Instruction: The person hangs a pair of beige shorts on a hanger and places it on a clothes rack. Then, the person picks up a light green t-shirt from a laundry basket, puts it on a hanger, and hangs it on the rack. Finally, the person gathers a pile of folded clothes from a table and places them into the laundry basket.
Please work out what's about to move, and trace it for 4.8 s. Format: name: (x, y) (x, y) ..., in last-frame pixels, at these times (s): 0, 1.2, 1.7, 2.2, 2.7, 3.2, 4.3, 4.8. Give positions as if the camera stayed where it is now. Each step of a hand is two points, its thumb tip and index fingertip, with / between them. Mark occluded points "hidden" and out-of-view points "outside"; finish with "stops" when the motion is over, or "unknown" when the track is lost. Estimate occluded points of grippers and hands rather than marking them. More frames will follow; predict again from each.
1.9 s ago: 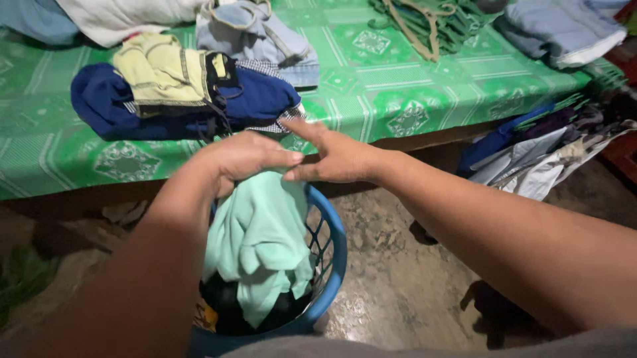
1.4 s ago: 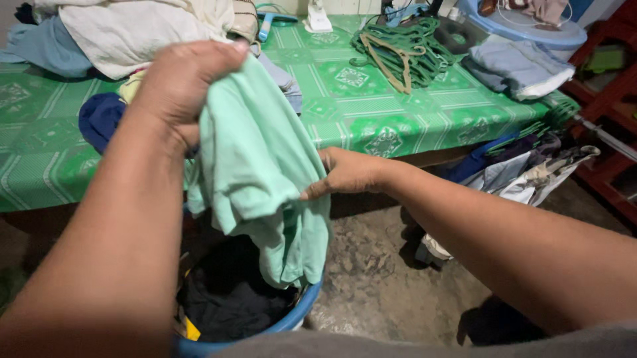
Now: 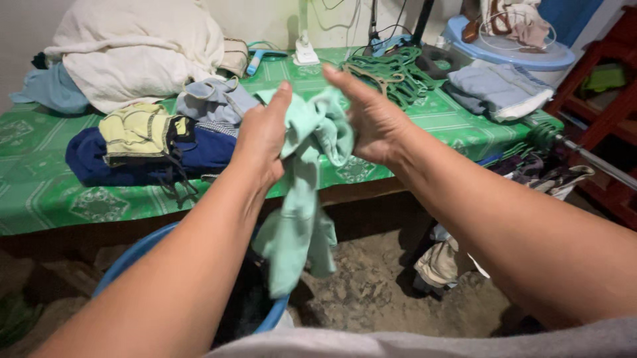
light green t-shirt: (302, 184) (370, 162) (340, 179) (380, 185) (362, 187) (369, 188) (388, 198) (373, 202)
left hand: (286, 84)/(303, 96) (348, 95)/(351, 91) (383, 38)/(386, 66) (325, 115)/(330, 115) (332, 74)/(340, 86) (292, 60)/(301, 58) (308, 115)/(314, 108) (333, 93)/(335, 98)
right hand: (329, 73)/(312, 82) (389, 54)/(384, 56) (383, 96)/(386, 103) (445, 61)/(440, 62) (451, 83)/(447, 86) (416, 114)/(415, 114) (443, 107)/(438, 102) (475, 117)/(464, 115)

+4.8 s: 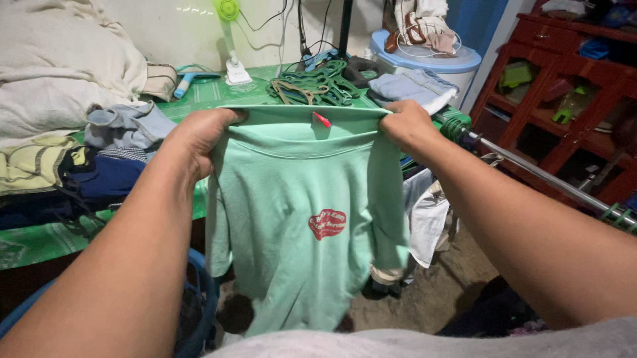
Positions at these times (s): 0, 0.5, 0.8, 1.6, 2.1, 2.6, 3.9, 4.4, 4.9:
light green t-shirt: (304, 214) (314, 211) (323, 210) (320, 162) (314, 181) (304, 199) (310, 207) (311, 200) (302, 193)
left hand: (246, 114)/(252, 118) (243, 114)/(253, 119) (254, 121)/(265, 121) (331, 211)/(290, 162) (293, 146)/(307, 144) (261, 67)/(269, 60) (290, 100)/(298, 103) (299, 108)/(291, 117) (267, 83)/(275, 91)
right hand: (387, 124)/(379, 123) (382, 123)/(378, 129) (391, 127)/(396, 135) (347, 75)/(335, 83) (357, 75)/(335, 91) (296, 158)/(291, 152) (293, 124)/(288, 119) (291, 134)/(293, 135) (317, 101)/(310, 106)

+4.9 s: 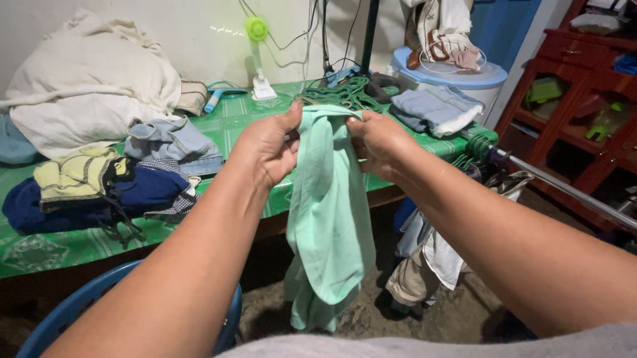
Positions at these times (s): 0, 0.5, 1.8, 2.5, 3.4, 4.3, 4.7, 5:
light green t-shirt: (328, 209) (302, 215) (296, 202) (350, 215) (308, 223) (344, 196) (338, 222) (308, 222)
left hand: (299, 103)/(306, 110) (303, 81)/(313, 86) (154, 100)/(166, 90) (322, 198)/(327, 193) (254, 102)/(267, 100) (336, 221)/(324, 208) (288, 146)/(297, 149) (282, 109)/(293, 110)
right hand: (346, 120)/(339, 125) (346, 86)/(328, 94) (376, 173)/(370, 174) (336, 113)/(317, 114) (330, 211)/(332, 203) (357, 88)/(329, 100) (370, 120)/(356, 143) (351, 176)/(364, 180)

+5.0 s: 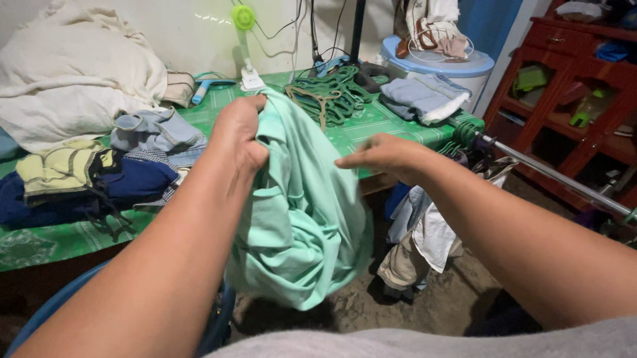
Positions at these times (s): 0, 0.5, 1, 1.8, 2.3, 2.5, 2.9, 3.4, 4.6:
light green t-shirt: (299, 209) (322, 205) (333, 209) (307, 215) (331, 201) (341, 201) (346, 221) (356, 212) (365, 193)
left hand: (269, 95)/(280, 95) (308, 139)/(304, 138) (253, 142)/(257, 145) (289, 102)/(290, 85) (292, 118)/(281, 117) (315, 144)/(324, 141) (333, 152)/(347, 156) (253, 113)/(242, 94) (365, 94)/(367, 99)
right hand: (340, 161)/(353, 165) (352, 114)/(343, 120) (330, 165)/(355, 135) (316, 179)/(313, 166) (347, 124)/(326, 114) (358, 113)/(335, 102) (362, 121)/(349, 121) (378, 108)/(363, 122) (384, 99)/(378, 108)

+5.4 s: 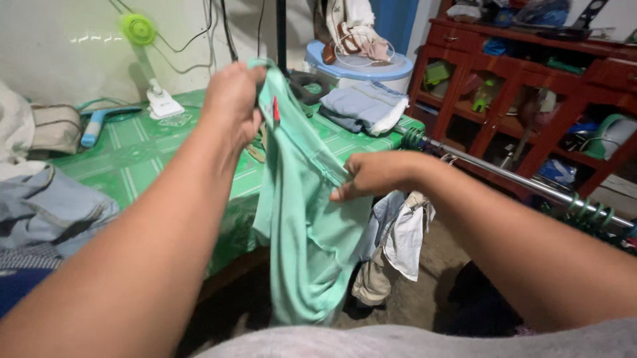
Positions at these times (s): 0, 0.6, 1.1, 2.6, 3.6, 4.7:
light green t-shirt: (309, 204) (314, 192) (314, 185) (360, 178) (328, 198) (376, 190)
left hand: (264, 69)/(266, 66) (254, 102)/(260, 112) (325, 185)/(332, 201) (324, 111)/(317, 116) (275, 76)/(269, 89) (281, 140)/(294, 131)
right hand: (336, 199)/(352, 195) (313, 66)/(305, 83) (319, 60)/(304, 64) (349, 63)/(338, 100) (361, 160)/(361, 167) (431, 91)/(434, 81)

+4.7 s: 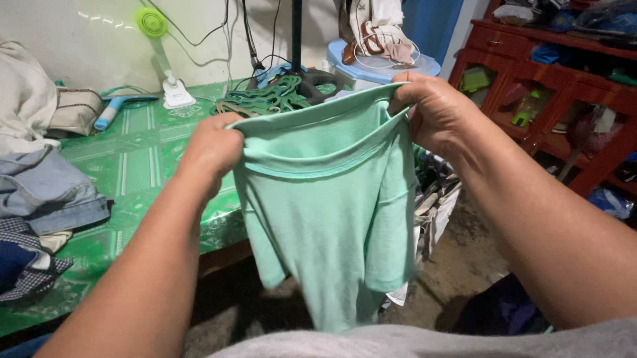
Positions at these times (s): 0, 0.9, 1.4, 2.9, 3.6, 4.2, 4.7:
light green t-shirt: (328, 204) (346, 209) (341, 180) (339, 167) (367, 199) (390, 225) (365, 316)
beige plastic hanger: (239, 109) (239, 109) (239, 109) (244, 136) (328, 109) (312, 135) (345, 145)
left hand: (236, 143)/(253, 135) (289, 142)/(293, 135) (282, 161)/(285, 160) (249, 186)/(241, 180) (260, 151)/(264, 155) (247, 136)/(242, 149) (295, 151)/(282, 156)
right hand: (394, 104)/(396, 95) (424, 120)/(417, 124) (389, 85)/(387, 93) (362, 98)/(362, 104) (408, 118)/(402, 116) (420, 119)/(416, 124) (423, 159)/(431, 145)

